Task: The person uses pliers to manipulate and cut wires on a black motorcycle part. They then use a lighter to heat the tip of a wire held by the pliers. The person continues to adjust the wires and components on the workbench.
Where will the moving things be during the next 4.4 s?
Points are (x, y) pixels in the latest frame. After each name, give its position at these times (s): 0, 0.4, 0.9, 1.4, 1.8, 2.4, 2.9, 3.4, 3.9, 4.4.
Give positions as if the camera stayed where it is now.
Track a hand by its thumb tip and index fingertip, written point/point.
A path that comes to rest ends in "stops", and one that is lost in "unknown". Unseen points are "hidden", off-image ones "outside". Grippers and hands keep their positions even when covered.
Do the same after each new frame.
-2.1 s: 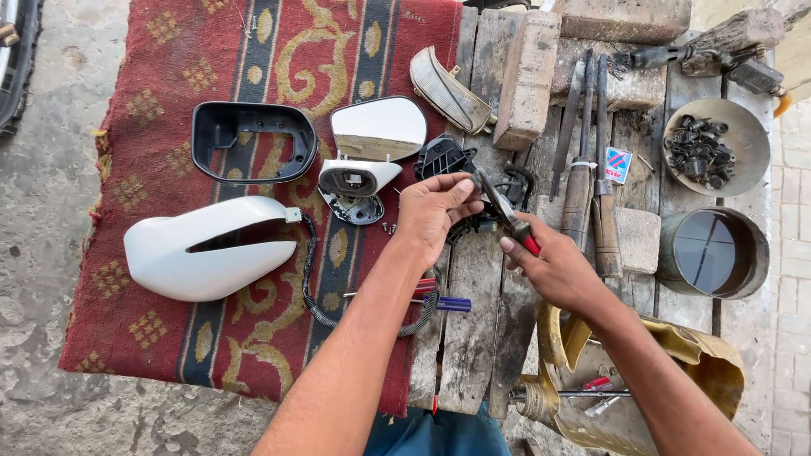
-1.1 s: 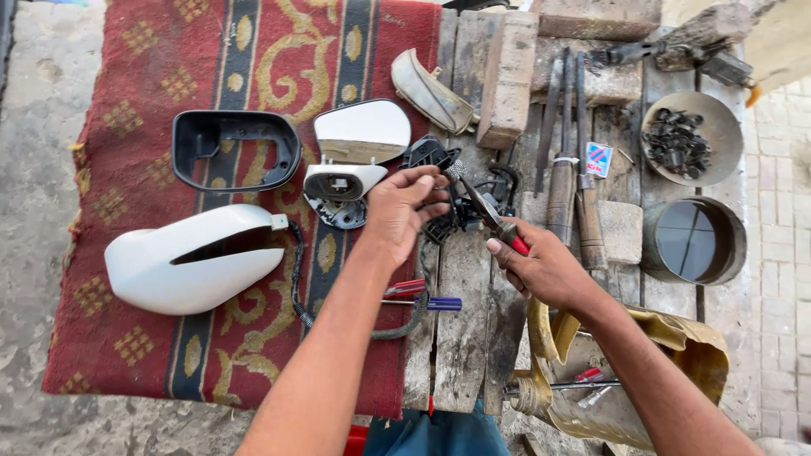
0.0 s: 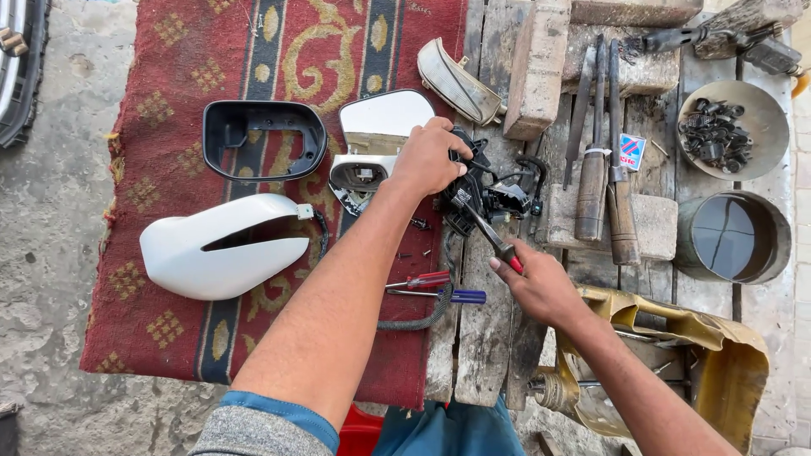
red-handled pliers: (494, 238) (494, 239) (484, 246) (482, 246) (491, 245) (494, 243) (491, 245) (644, 87) (671, 79) (686, 92)
small metal piece: (460, 198) (460, 196) (457, 201) (460, 199) (459, 201) (463, 197) (458, 201) (628, 34) (662, 24) (676, 42)
black plastic mirror mechanism with wires: (482, 186) (483, 187) (481, 187) (482, 184) (479, 185) (478, 184) (477, 183) (489, 177) (497, 179) (501, 187)
left hand: (463, 167)/(469, 157) (465, 169)/(470, 165) (459, 178)/(469, 166) (453, 208)/(469, 165) (456, 207)/(469, 165) (446, 202)/(467, 164) (446, 201)/(467, 162) (471, 181)/(476, 152) (478, 186)/(477, 156) (480, 193)/(483, 168)
right hand: (497, 262)/(498, 250) (492, 262)/(496, 258) (479, 270)/(486, 273) (477, 267)/(489, 252) (486, 272)/(488, 261) (485, 268)/(505, 284) (486, 267)/(504, 283) (632, 123)/(648, 112) (659, 115)/(660, 107) (678, 114)/(668, 130)

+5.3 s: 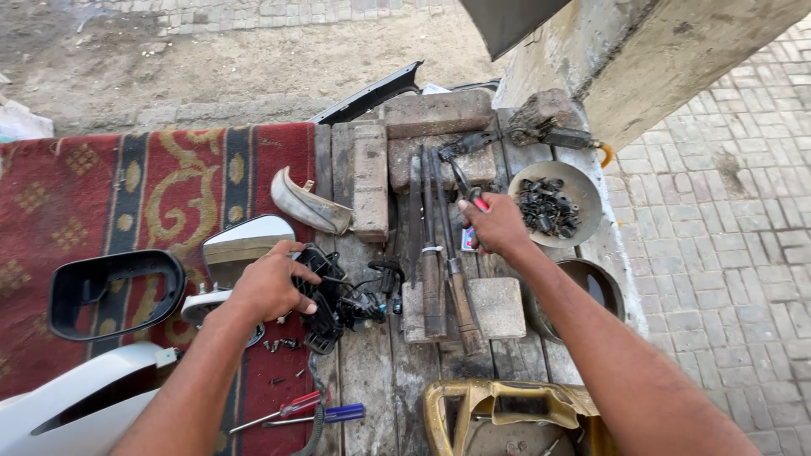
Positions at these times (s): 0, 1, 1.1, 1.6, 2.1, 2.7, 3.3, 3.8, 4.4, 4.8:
left hand: (314, 310)/(319, 283) (315, 310)/(319, 283) (315, 310)/(319, 283) (314, 311)/(319, 282) (310, 306)/(317, 259) stops

